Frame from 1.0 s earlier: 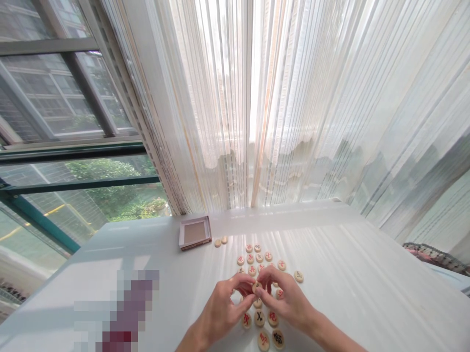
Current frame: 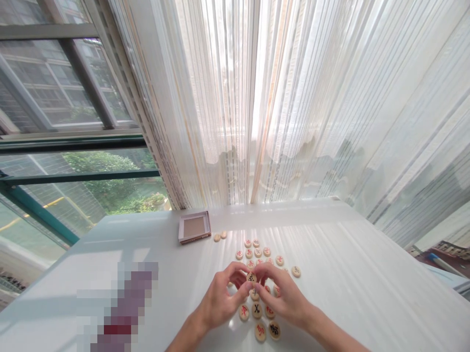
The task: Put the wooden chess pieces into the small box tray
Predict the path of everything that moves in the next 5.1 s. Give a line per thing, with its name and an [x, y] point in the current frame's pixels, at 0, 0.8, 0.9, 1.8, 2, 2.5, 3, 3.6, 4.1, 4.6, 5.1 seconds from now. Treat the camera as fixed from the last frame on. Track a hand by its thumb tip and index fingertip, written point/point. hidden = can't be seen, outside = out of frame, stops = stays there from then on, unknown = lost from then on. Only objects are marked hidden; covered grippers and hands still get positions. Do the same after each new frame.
left hand: [253, 285]/[252, 275] [252, 284]/[251, 275] [252, 285]/[251, 274] [254, 293]/[255, 280] [253, 290]/[254, 277] [251, 282]/[252, 276] [251, 279]/[247, 281] [254, 287]/[252, 274] [257, 294]/[256, 282] [255, 289]/[252, 276] [234, 258]/[229, 260]
right hand: [256, 285]/[251, 278] [258, 285]/[251, 279] [257, 285]/[251, 278] [257, 280]/[257, 285] [260, 282]/[255, 282] [259, 286]/[252, 279] [256, 287]/[250, 284] [259, 281]/[253, 278] [255, 282]/[258, 287] [259, 285]/[254, 281] [260, 281]/[251, 273]

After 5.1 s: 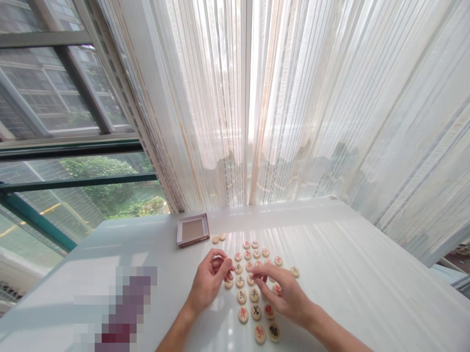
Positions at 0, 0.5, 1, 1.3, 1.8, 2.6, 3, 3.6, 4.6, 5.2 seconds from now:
round wooden chess piece with black character: [222, 237] [222, 237] [222, 237] [222, 237] [222, 237] [222, 237] hidden hidden [252, 279] [250, 277]
left hand: [232, 259]/[228, 262] [227, 258]/[228, 253] [230, 261]/[230, 263] [226, 259]/[228, 263] [228, 264]/[230, 265] [224, 260]/[227, 259] [217, 258]/[227, 239] [220, 259]/[229, 247] [251, 281]/[253, 278] [250, 279]/[250, 274]
right hand: [259, 282]/[250, 274] [261, 278]/[252, 276] [260, 281]/[252, 281] [261, 279]/[253, 279] [260, 280]/[253, 280] [263, 276]/[253, 274] [264, 272]/[257, 272] [265, 272]/[257, 272] [257, 282]/[253, 279] [255, 288]/[252, 278]

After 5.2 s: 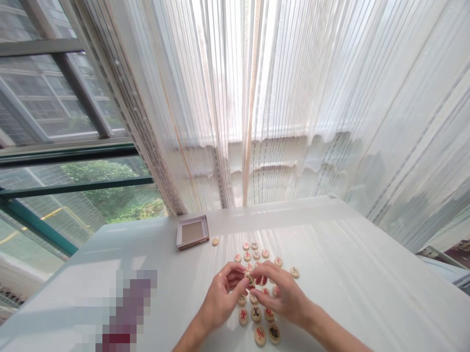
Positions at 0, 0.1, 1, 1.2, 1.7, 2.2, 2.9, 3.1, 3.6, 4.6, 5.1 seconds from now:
round wooden chess piece with black character: [249, 278] [249, 279] [250, 279] [250, 278] [252, 278] [253, 278] [252, 277] [251, 277] [257, 284] [250, 279] [249, 287]
left hand: [249, 279]/[249, 274] [247, 275]/[247, 274] [251, 282]/[251, 274] [249, 280]/[250, 273] [251, 283]/[253, 271] [251, 282]/[253, 273] [253, 284]/[253, 270] [252, 284]/[253, 268] [255, 292]/[259, 279] [249, 282]/[250, 276] [251, 282]/[249, 286]

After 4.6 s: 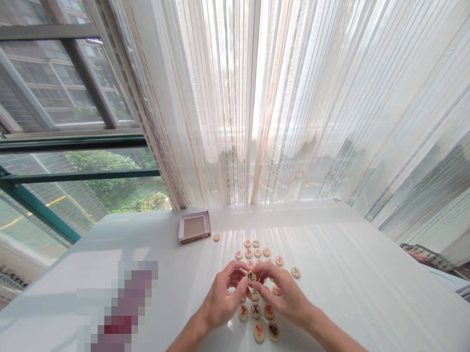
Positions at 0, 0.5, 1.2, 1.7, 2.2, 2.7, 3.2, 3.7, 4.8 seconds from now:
left hand: [250, 279]/[251, 274] [252, 280]/[250, 283] [252, 285]/[255, 272] [257, 291]/[260, 282] [251, 287]/[254, 271] [252, 282]/[253, 271] [249, 275]/[251, 276] [253, 285]/[255, 272] [252, 279]/[249, 278]
right hand: [255, 284]/[251, 277] [254, 290]/[250, 285] [258, 278]/[252, 276] [253, 284]/[260, 286] [258, 280]/[253, 278] [257, 283]/[251, 278] [255, 283]/[250, 278] [258, 277]/[254, 276] [254, 288]/[250, 284]

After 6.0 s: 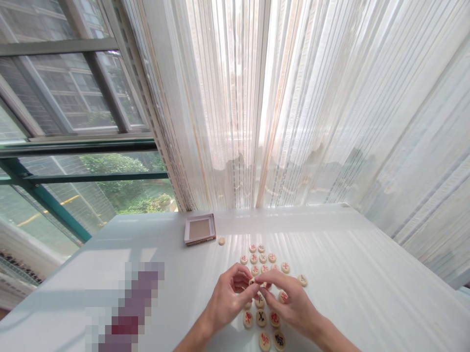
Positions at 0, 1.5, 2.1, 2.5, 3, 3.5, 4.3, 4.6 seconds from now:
round wooden chess piece with black character: [253, 283] [224, 286] stops
round wooden chess piece with black character: [222, 241] [222, 241] [222, 241] [222, 241] [222, 241] [225, 242] [261, 281] [263, 282]
left hand: [259, 286]/[253, 280] [227, 277]/[226, 278] [225, 277]/[225, 275] [225, 276]/[224, 277] [222, 260]/[223, 259] [226, 244]/[228, 244] [258, 273]/[260, 275] [260, 277]/[256, 278]
right hand: [264, 289]/[256, 283] [269, 281]/[261, 281] [271, 279]/[263, 278] [271, 278]/[263, 277] [279, 264]/[272, 260] [279, 261]/[273, 259] [266, 287]/[258, 275] [265, 289]/[256, 273]

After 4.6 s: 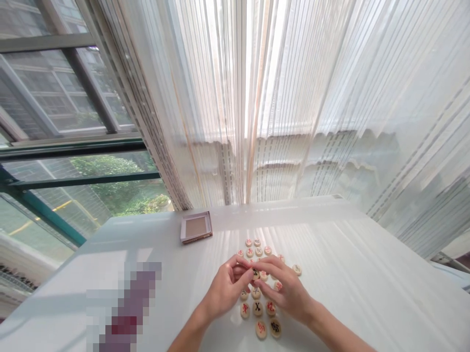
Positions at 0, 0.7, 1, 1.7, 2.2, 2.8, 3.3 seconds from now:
left hand: [255, 270]/[251, 272] [256, 269]/[259, 262] [258, 271]/[260, 260] [257, 271]/[256, 261] [258, 277]/[261, 263] [261, 283]/[265, 271] [258, 275]/[258, 264]
right hand: [259, 281]/[251, 267] [263, 274]/[252, 260] [262, 276]/[254, 260] [264, 273]/[253, 259] [264, 271]/[259, 265] [262, 270]/[262, 275] [264, 278]/[256, 266]

